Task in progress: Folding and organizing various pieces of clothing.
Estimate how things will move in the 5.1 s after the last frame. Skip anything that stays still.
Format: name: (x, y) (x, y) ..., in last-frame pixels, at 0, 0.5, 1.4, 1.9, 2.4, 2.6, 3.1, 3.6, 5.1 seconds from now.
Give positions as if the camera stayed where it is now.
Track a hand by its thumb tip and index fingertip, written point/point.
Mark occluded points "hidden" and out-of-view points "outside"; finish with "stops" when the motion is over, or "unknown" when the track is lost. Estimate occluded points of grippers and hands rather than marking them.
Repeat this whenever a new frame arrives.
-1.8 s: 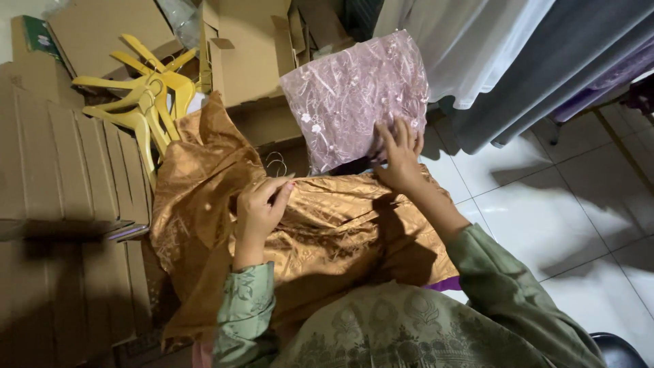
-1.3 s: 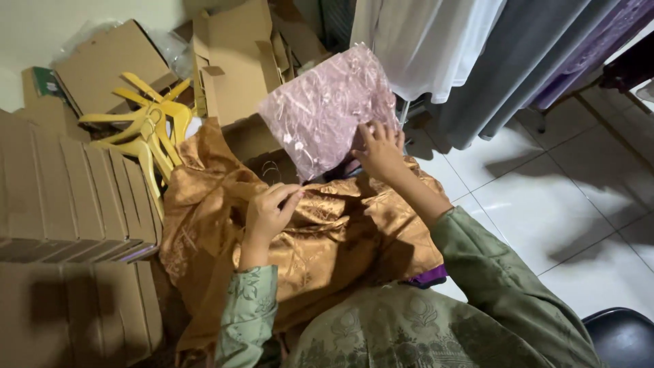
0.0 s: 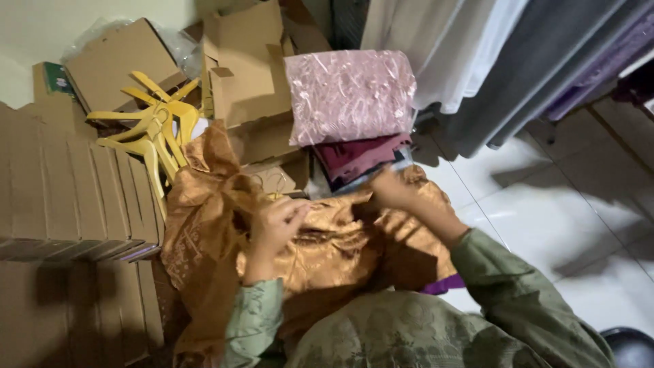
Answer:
gold satin garment: (307, 243) (328, 246) (313, 266) (294, 264) (285, 264) (289, 263) (297, 265) (305, 255) (318, 256)
left hand: (308, 208)/(306, 204) (260, 254)/(275, 239) (285, 298)/(286, 294) (295, 301)/(298, 297) (263, 321)/(264, 314) (244, 297)/(244, 285) (190, 281)/(194, 265) (174, 297)/(181, 294) (305, 281)/(302, 265)
right hand: (366, 207)/(358, 191) (500, 204)/(497, 197) (423, 245)/(423, 243) (266, 228)/(262, 220) (222, 205)/(228, 204) (212, 244)/(214, 214) (293, 293)/(278, 287) (355, 233)/(352, 222) (426, 205)/(431, 196)

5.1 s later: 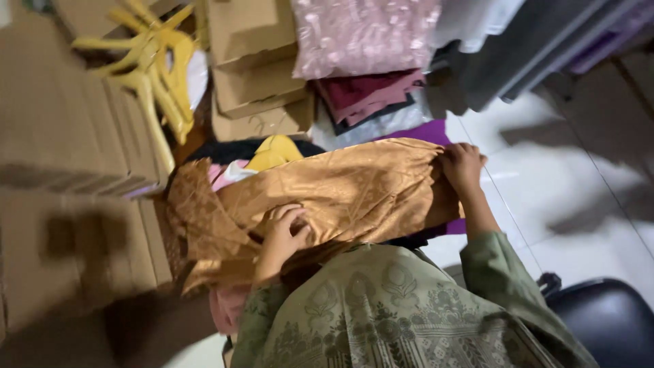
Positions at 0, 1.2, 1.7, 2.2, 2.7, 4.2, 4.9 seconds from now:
gold satin garment: (322, 202) (317, 198) (326, 200) (335, 193) (330, 199) (300, 198) (273, 216)
left hand: (307, 226)/(306, 210) (266, 206)/(260, 205) (278, 213)/(272, 209) (308, 228)/(305, 225) (295, 215)/(291, 209) (187, 208)/(170, 212) (141, 207)/(140, 191)
right hand: (440, 157)/(446, 148) (434, 144)/(431, 157) (496, 71)/(483, 74) (495, 169)/(487, 165) (433, 163)/(439, 149) (271, 257)/(257, 224) (311, 197)/(314, 197)

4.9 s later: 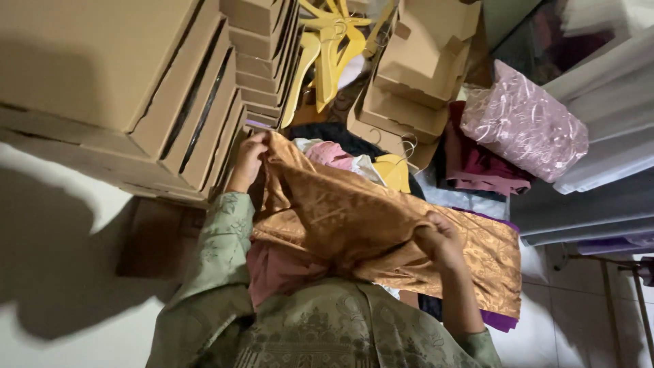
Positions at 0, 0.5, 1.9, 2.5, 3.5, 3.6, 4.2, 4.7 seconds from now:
gold satin garment: (373, 225) (378, 223) (392, 228) (389, 232) (397, 233) (398, 233) (424, 238) (406, 237)
left hand: (266, 144)/(273, 132) (263, 152)/(274, 147) (289, 164)/(288, 165) (372, 247)/(374, 207) (451, 290)/(465, 268) (459, 290)/(462, 279) (475, 270)/(470, 267) (460, 253)/(464, 243)
right hand: (418, 231)/(423, 233) (427, 258)/(441, 262) (439, 254)/(437, 249) (435, 218)/(439, 217) (496, 297)/(499, 287) (496, 299)/(499, 286) (519, 297)/(524, 283) (511, 303)/(517, 303)

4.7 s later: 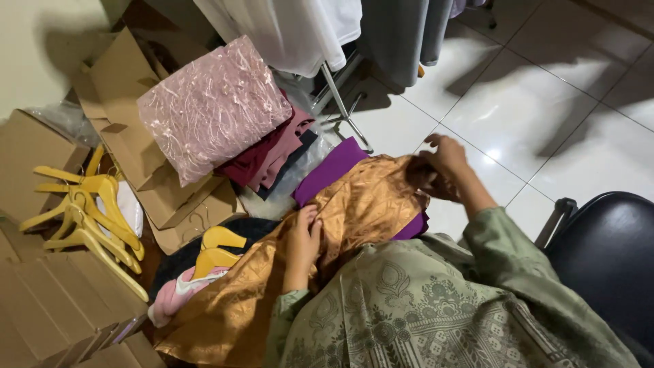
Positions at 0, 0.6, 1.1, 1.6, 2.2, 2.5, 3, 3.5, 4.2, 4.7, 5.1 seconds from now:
gold satin garment: (291, 250) (287, 250) (287, 251) (288, 249) (287, 253) (287, 253) (294, 247) (301, 235) (281, 264) (275, 283) (263, 284)
left hand: (319, 219)/(313, 207) (351, 232)/(353, 215) (350, 231)/(350, 214) (350, 235)/(350, 216) (352, 232)/(352, 214) (353, 232)/(352, 213) (352, 233)/(351, 214) (353, 228)/(350, 212) (274, 222)/(288, 199) (249, 238)/(251, 222) (198, 310)/(205, 280)
right hand: (417, 155)/(422, 145) (398, 180)/(402, 188) (413, 163)/(407, 165) (433, 132)/(431, 136) (407, 191)/(406, 199) (408, 174)/(407, 180) (435, 142)/(427, 138) (477, 85)/(463, 83) (346, 259)/(331, 254) (293, 292)/(259, 281) (276, 286)/(249, 284)

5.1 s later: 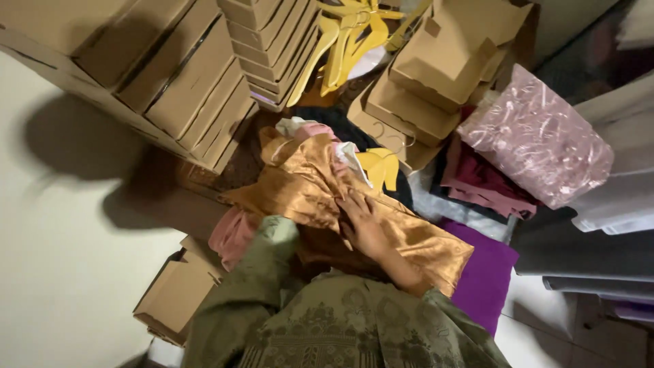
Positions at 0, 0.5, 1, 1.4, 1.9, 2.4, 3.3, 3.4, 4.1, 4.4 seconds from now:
gold satin garment: (337, 210) (333, 216) (325, 220) (312, 222) (332, 233) (335, 233) (339, 229) (339, 227) (338, 225) (340, 239)
left hand: (296, 152)/(323, 150) (228, 178)/(258, 177) (242, 202)/(222, 193) (356, 248)/(364, 243) (385, 267)/(400, 251) (330, 231)/(324, 211) (254, 196)/(243, 185) (251, 195)/(240, 189) (295, 194)/(278, 174) (371, 265)/(384, 246)
right hand: (340, 224)/(340, 199) (364, 243)/(371, 220) (412, 242)/(420, 232) (423, 247)/(425, 245) (453, 261)/(457, 261) (444, 260)/(466, 255) (448, 253)/(473, 258) (448, 254)/(473, 259) (449, 259)/(466, 264) (448, 278)/(455, 287)

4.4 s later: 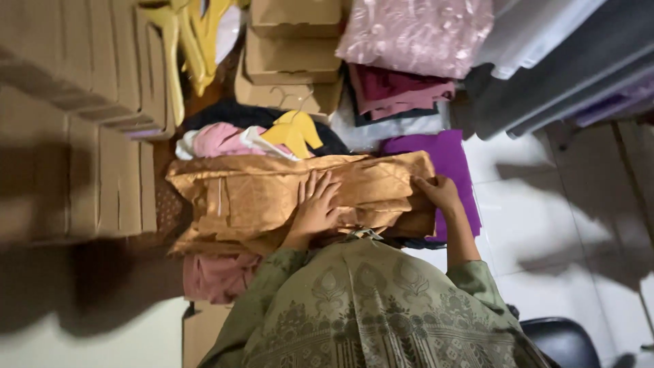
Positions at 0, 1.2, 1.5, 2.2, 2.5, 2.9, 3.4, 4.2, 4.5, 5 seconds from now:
gold satin garment: (301, 199) (260, 191) (264, 188) (278, 187) (294, 185) (263, 205) (263, 201) (409, 88) (421, 157) (421, 160)
left hand: (339, 208)/(341, 185) (296, 199)/(280, 179) (280, 193)/(269, 177) (297, 185)/(292, 175) (319, 195)/(312, 173) (306, 215)/(296, 193) (307, 241)/(303, 216) (333, 234)/(346, 211) (354, 224)/(368, 209) (363, 200)/(357, 185)
right hand: (416, 178)/(427, 182) (328, 197)/(324, 179) (349, 179)/(353, 174) (366, 162)/(367, 161) (345, 151)/(341, 143) (310, 190)/(307, 174) (296, 191)/(289, 186) (421, 131)/(433, 124) (411, 180)/(414, 177) (430, 192)/(430, 184)

